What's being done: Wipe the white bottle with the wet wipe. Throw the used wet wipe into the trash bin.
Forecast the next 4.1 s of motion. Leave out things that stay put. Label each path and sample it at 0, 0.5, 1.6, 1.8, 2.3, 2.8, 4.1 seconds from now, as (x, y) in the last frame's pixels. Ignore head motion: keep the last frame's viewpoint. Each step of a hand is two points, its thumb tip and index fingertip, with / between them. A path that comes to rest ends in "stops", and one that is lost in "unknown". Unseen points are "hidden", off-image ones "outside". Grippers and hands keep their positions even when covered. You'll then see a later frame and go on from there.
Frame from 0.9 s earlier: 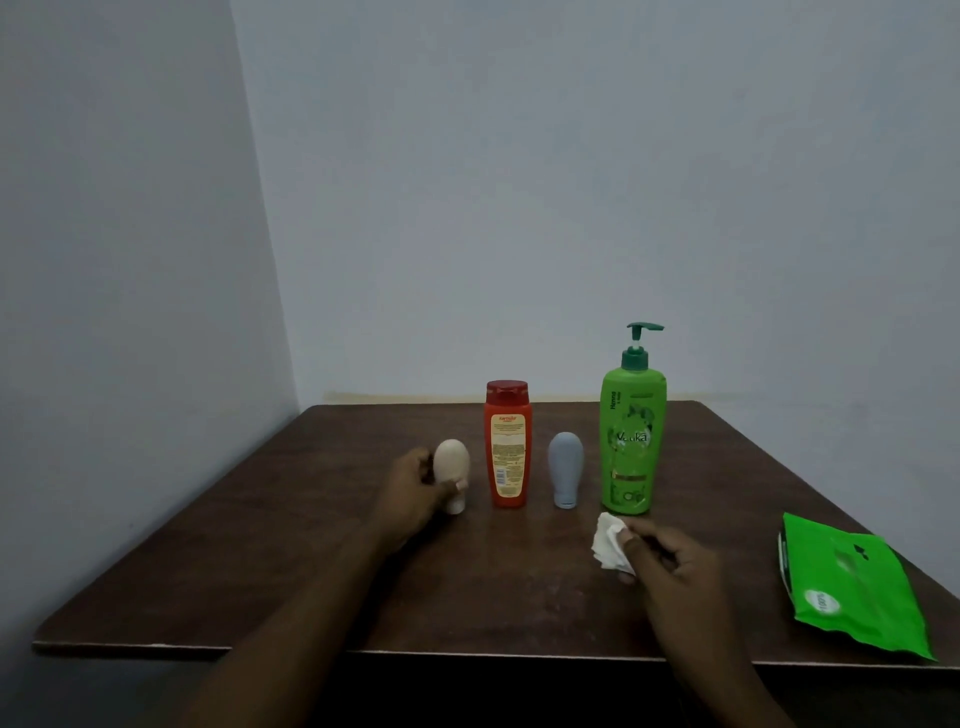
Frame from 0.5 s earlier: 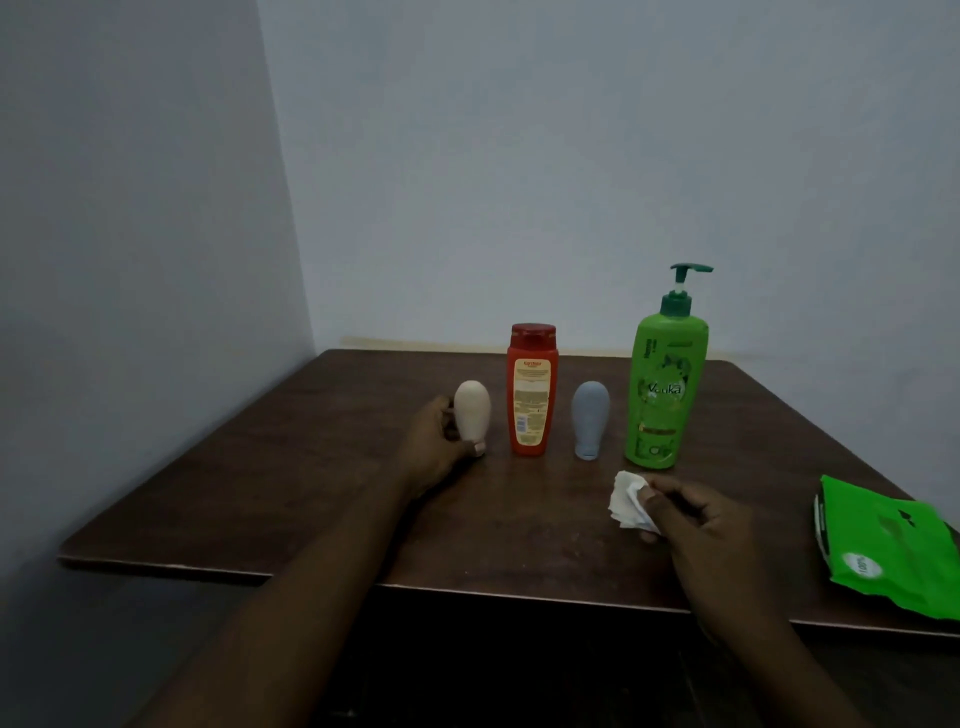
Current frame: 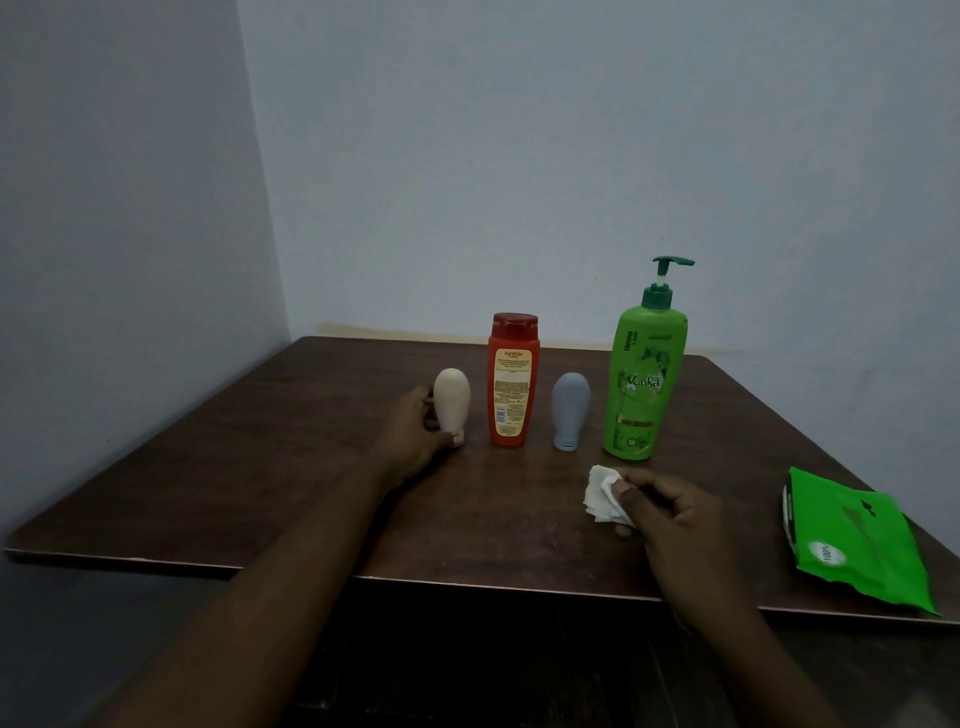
white wet wipe: (605, 495) (603, 498) (610, 500) (610, 500) (603, 501) (599, 501) outside
left hand: (461, 438)/(441, 390) (462, 439)/(442, 392) (426, 377)/(398, 359) (465, 412)/(455, 391) (576, 469)/(581, 453) (593, 494)/(585, 503) outside
right hand: (618, 485)/(606, 471) (616, 486)/(604, 471) (623, 491)/(609, 477) (623, 490)/(610, 476) (618, 497)/(611, 483) (616, 481)/(606, 477) outside

